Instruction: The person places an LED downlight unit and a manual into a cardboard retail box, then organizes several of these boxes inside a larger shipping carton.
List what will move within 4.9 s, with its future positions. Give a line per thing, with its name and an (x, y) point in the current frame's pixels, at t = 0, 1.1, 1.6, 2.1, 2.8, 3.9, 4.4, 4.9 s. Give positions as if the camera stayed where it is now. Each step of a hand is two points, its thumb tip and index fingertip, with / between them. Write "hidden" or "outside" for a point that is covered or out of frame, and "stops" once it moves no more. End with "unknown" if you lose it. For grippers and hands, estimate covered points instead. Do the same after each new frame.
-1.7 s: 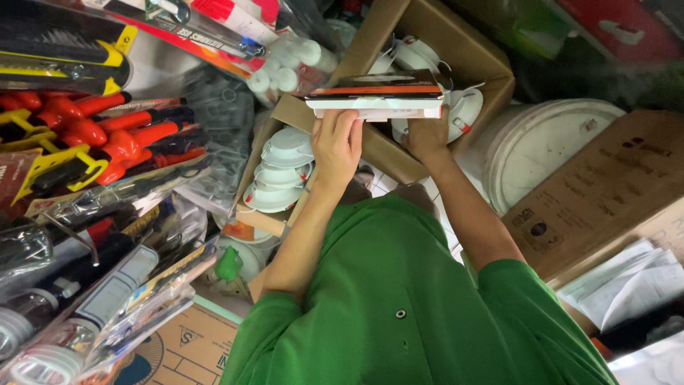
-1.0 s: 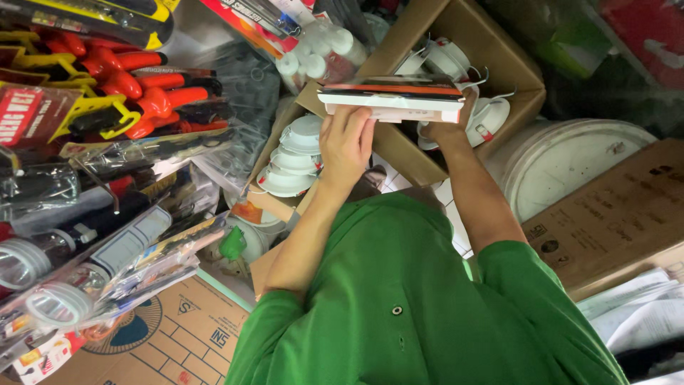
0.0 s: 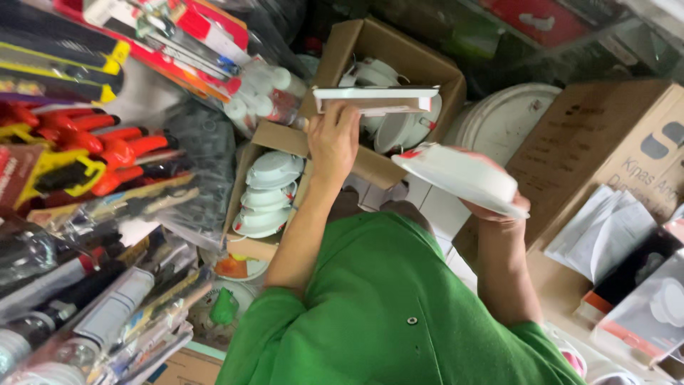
black and orange downlight retail box: (376, 102) (434, 168) (433, 171) (425, 158) (427, 165) (423, 166) (419, 158) (422, 157)
round white LED downlight: (462, 179) (459, 168) (454, 170) (443, 175) (456, 172) (446, 169) (434, 165) (422, 157)
left hand: (357, 114)/(355, 110) (416, 179)/(416, 169) (415, 169)/(411, 152) (413, 164)/(403, 144) (412, 165)/(392, 132) (404, 166)/(392, 133) (402, 161)/(394, 122) (396, 142)/(399, 127)
right hand: (500, 196)/(457, 153) (498, 179)/(463, 156) (486, 187)/(458, 156) (465, 229)/(453, 154) (472, 187)/(490, 153) (464, 178)/(478, 158) (451, 182)/(457, 161) (439, 178)/(436, 167)

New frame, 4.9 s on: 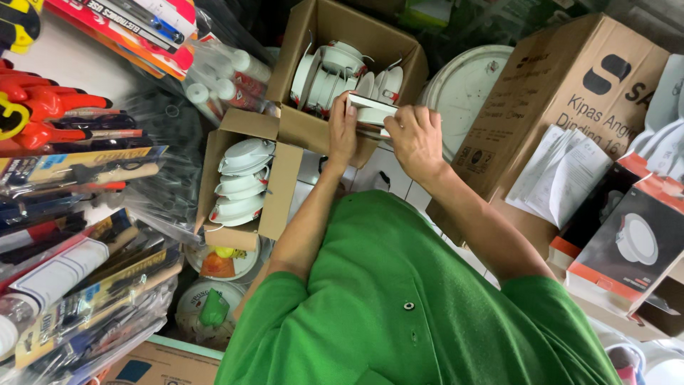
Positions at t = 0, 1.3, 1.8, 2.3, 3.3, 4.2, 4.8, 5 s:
black and orange downlight retail box: (376, 118) (306, 120) (273, 184) (274, 211) (240, 218) (212, 204) (248, 213) (250, 219)
round white LED downlight: (374, 115) (287, 124) hidden hidden hidden hidden hidden hidden
left hand: (350, 107)/(353, 93) (259, 159)/(235, 135) (221, 209)/(209, 189) (217, 227)/(192, 215) (185, 236)/(185, 221) (177, 238)/(172, 228) (195, 248)/(192, 237) (195, 253)/(195, 240)
right hand: (394, 136)/(389, 124) (340, 78)/(335, 71) (299, 133)/(290, 121) (279, 160)/(275, 155) (238, 174)/(233, 158) (207, 197)/(191, 184) (226, 145)/(223, 148) (233, 163)/(233, 157)

